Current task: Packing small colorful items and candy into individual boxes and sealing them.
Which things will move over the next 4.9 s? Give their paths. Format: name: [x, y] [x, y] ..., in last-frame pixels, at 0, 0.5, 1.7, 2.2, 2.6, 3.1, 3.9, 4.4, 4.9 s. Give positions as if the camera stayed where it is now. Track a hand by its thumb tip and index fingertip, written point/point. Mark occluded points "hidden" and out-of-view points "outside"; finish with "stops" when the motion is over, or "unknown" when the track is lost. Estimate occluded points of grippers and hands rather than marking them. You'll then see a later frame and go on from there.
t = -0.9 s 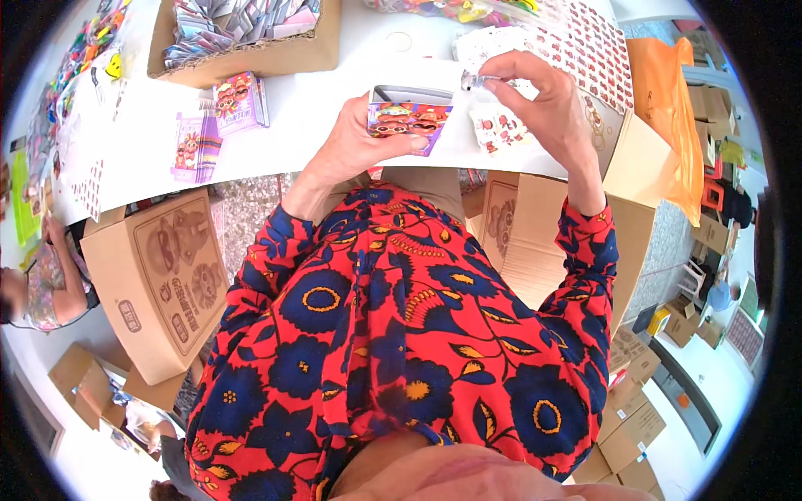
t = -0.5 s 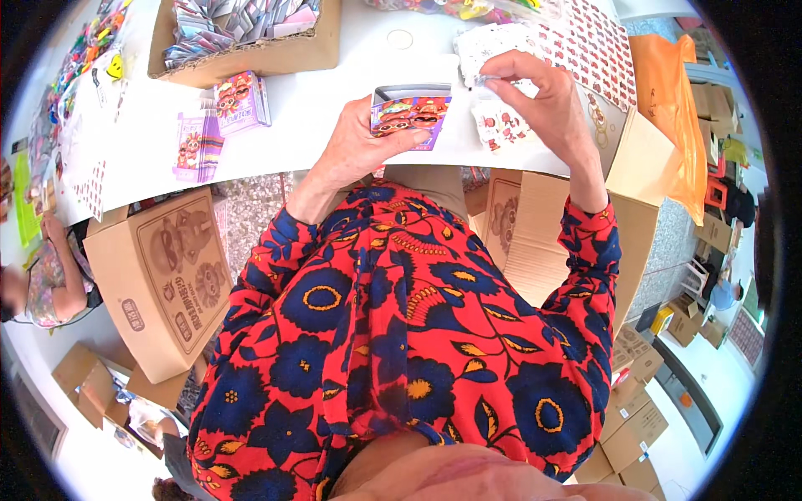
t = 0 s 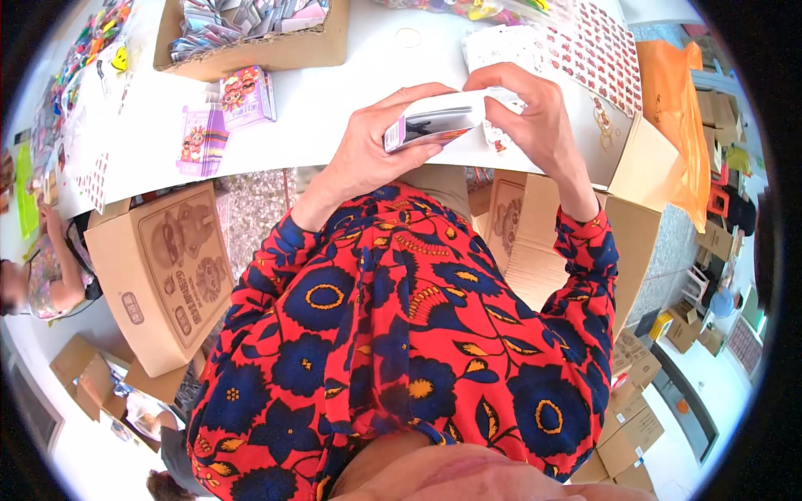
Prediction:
purple cartoon box: [430, 127] [426, 127] [421, 131] [411, 125] [414, 126] [415, 127] [420, 128] [408, 122] [403, 118]
small red cartoon sticker sheet: [499, 135] [499, 135] [499, 135] [499, 135] [503, 126] [502, 129] [437, 130] hidden hidden
left hand: [440, 150]/[447, 110] [435, 153]/[442, 110] [430, 154]/[437, 116] [423, 142]/[420, 124] [425, 142]/[418, 128] [427, 143]/[421, 127] [426, 147]/[424, 120] [422, 143]/[423, 118] [420, 139]/[416, 106]
right hand: [484, 105]/[474, 89] [479, 111]/[463, 94] [519, 122]/[514, 108] [528, 90]/[517, 71] [500, 128]/[502, 108] [508, 119]/[510, 113] [471, 119]/[469, 111] [459, 111]/[460, 71] [428, 121]/[428, 78]

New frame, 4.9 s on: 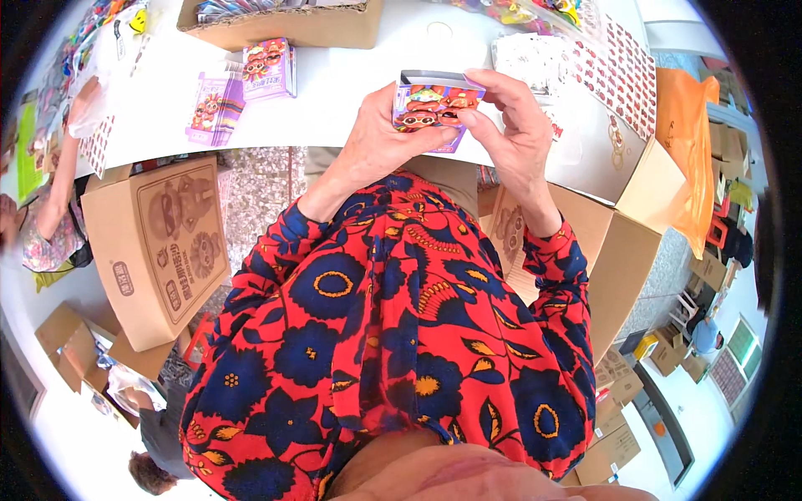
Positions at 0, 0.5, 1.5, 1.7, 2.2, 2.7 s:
purple cartoon box: [435, 110] [442, 109] [419, 146] [410, 166] [400, 199] [399, 203]
left hand: [450, 133]/[449, 100] [429, 119]/[423, 53] [405, 135]/[407, 102] [401, 158]/[401, 127] [392, 187]/[394, 169] [394, 175]/[394, 173]
right hand: [460, 117]/[467, 75] [472, 107]/[481, 71] [446, 137]/[440, 117] [434, 155]/[426, 140] [423, 178]/[414, 169] [421, 179]/[416, 171]

